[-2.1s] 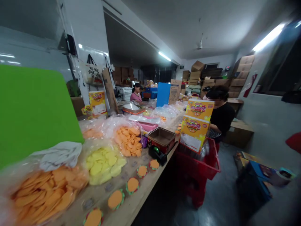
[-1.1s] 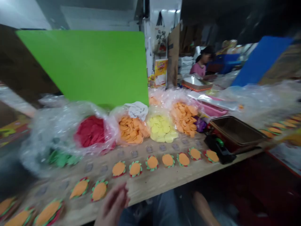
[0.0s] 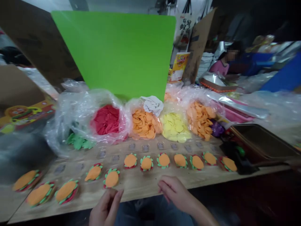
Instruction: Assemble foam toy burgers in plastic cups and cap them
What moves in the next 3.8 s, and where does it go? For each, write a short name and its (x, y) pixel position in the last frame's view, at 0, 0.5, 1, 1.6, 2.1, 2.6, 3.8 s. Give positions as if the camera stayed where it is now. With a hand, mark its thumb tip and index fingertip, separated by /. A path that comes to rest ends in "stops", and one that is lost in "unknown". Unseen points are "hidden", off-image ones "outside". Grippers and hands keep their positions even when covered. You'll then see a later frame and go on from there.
right hand: (160, 184)/(161, 195) (162, 180)/(157, 183) (173, 170)/(165, 176) (180, 153)/(176, 156) unknown

